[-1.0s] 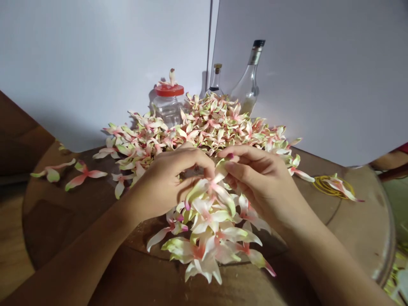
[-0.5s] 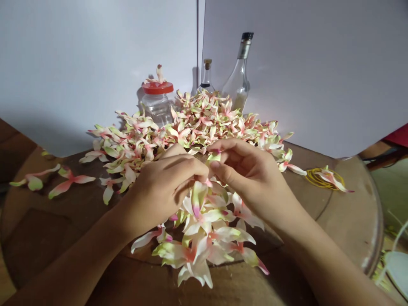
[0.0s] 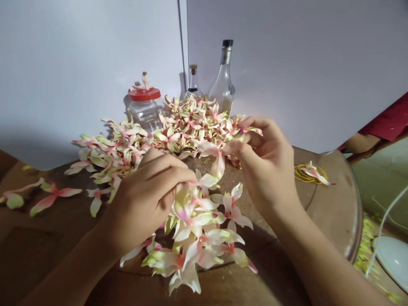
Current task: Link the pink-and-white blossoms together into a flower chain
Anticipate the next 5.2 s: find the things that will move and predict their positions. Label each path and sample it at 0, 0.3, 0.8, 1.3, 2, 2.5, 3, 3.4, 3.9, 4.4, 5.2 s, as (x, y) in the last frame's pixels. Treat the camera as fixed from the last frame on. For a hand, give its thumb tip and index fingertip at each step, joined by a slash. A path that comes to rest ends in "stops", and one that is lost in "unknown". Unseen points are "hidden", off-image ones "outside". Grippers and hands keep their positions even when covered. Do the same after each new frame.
pink-and-white blossom with green tips: (221, 153) (228, 141) (236, 137) (205, 149) (192, 172) (188, 175) (187, 174) (185, 173) (192, 165) (192, 161) (143, 148)
left hand: (183, 180)/(194, 185) (180, 173)/(184, 178) (177, 171)/(183, 177) (192, 191)/(193, 163) (189, 176)/(193, 174) (190, 181)/(193, 178) (187, 174)/(192, 181) (187, 172)/(196, 175) (186, 175)/(194, 174) (176, 171)/(184, 169) (133, 141)/(131, 151)
right hand: (229, 144)/(239, 130) (240, 136)/(252, 128) (255, 132)/(269, 124) (219, 139)/(219, 137) (188, 173)/(197, 166) (187, 176)/(189, 164) (189, 172)/(187, 163) (190, 172)/(186, 160) (192, 169)/(196, 157) (188, 178)/(188, 190) (234, 153)/(236, 174)

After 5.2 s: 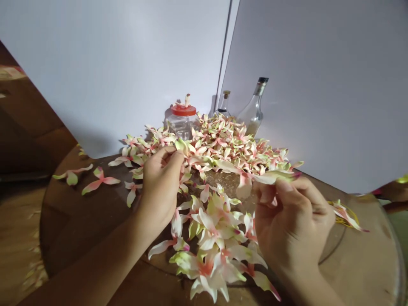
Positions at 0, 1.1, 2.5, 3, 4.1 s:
pink-and-white blossom with green tips: (190, 158) (227, 183) (232, 184) stops
left hand: (183, 151)/(181, 159) (229, 187)/(228, 184) (231, 188)/(232, 180) (229, 189)/(231, 186) (232, 193)/(231, 191)
right hand: (275, 179)/(278, 198) (229, 185)/(233, 186) (235, 182)/(238, 184) (233, 182)/(236, 185) (234, 182)/(236, 188)

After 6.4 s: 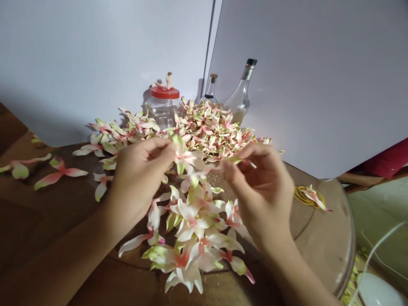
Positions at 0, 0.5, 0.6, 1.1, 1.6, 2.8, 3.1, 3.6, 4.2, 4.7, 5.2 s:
pink-and-white blossom with green tips: (184, 156) (185, 154) (195, 163) (202, 166) (208, 168) (178, 150) (183, 153) (212, 171) (207, 178) (205, 170) (196, 165)
left hand: (179, 148)/(181, 153) (184, 149)/(187, 150) (195, 160)/(200, 160) (198, 164)/(202, 136) (209, 173)/(206, 162) (179, 148)/(174, 152) (179, 148)/(181, 155) (206, 173)/(214, 173) (208, 180)/(212, 172) (205, 177)/(210, 173) (196, 157)/(197, 167)
right hand: (226, 165)/(238, 163) (221, 165)/(221, 157) (209, 170)/(211, 162) (203, 173)/(205, 173) (205, 175)/(207, 180) (265, 170)/(270, 176) (219, 174)/(222, 180) (211, 170)/(222, 174) (207, 175)/(213, 179) (214, 175)/(209, 172) (224, 170)/(223, 175)

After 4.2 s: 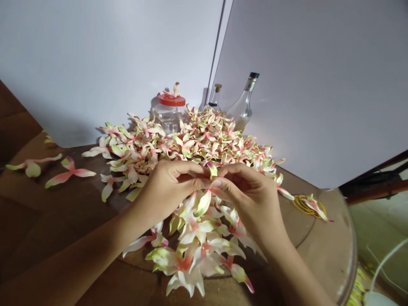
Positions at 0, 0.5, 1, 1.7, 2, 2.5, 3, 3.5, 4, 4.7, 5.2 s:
pink-and-white blossom with green tips: (210, 183) (208, 176) (200, 170) (206, 167) (215, 178) (213, 178) (177, 149) (218, 180) stops
left hand: (211, 185)/(215, 177) (208, 182)/(213, 178) (201, 163)/(201, 172) (207, 170)/(209, 173) (215, 184)/(223, 180) (212, 176)/(212, 181) (184, 146)/(183, 158) (219, 190)/(230, 183) (219, 188)/(230, 176) (224, 187)/(225, 177) (222, 183)/(222, 179)
right hand: (211, 180)/(216, 184) (217, 180)/(213, 178) (227, 176)/(226, 180) (228, 176)/(227, 184) (214, 183)/(220, 177) (228, 173)/(227, 181) (288, 167)/(298, 172) (217, 179)/(221, 183) (222, 175)/(219, 180) (215, 181)/(217, 181) (217, 180)/(215, 180)

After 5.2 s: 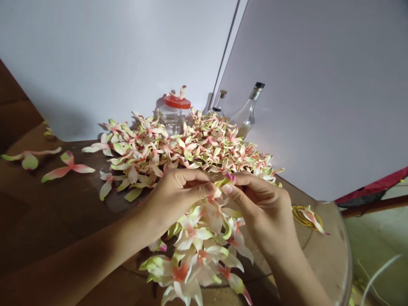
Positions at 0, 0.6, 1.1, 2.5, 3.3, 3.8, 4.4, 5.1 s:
pink-and-white blossom with green tips: (221, 187) (218, 180) (218, 183) (210, 178) (176, 151) (220, 188) (219, 189) (186, 158)
left hand: (226, 190)/(226, 185) (218, 179)/(221, 183) (217, 184)/(222, 188) (204, 171)/(209, 173) (176, 146)/(172, 151) (222, 190)/(223, 185) (223, 191)/(222, 185) (189, 151)/(186, 159)
right hand: (221, 187)/(220, 186) (222, 182)/(223, 182) (219, 184)/(220, 181) (221, 186)/(217, 181) (262, 184)/(246, 196) (221, 183)/(220, 186) (223, 181)/(233, 184) (254, 184)/(254, 191)

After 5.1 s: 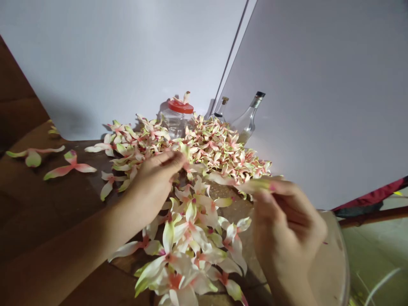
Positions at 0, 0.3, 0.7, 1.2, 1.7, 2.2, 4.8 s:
small heap of pink-and-white blossoms: (188, 248) (188, 248) (188, 248) (188, 248) (192, 249) (202, 262) outside
pink-and-white blossom with green tips: (189, 162) (186, 150) hidden hidden hidden hidden hidden
left hand: (192, 155)/(188, 163) (184, 141)/(180, 153) (168, 131)/(174, 136) (179, 227)/(207, 172) (180, 255)/(218, 221) (186, 253)/(232, 238) unknown
right hand: (254, 190)/(255, 197) (286, 187)/(276, 200) (276, 171)/(262, 184) outside/(214, 195) (192, 268)/(194, 213) (209, 264)/(201, 235) outside

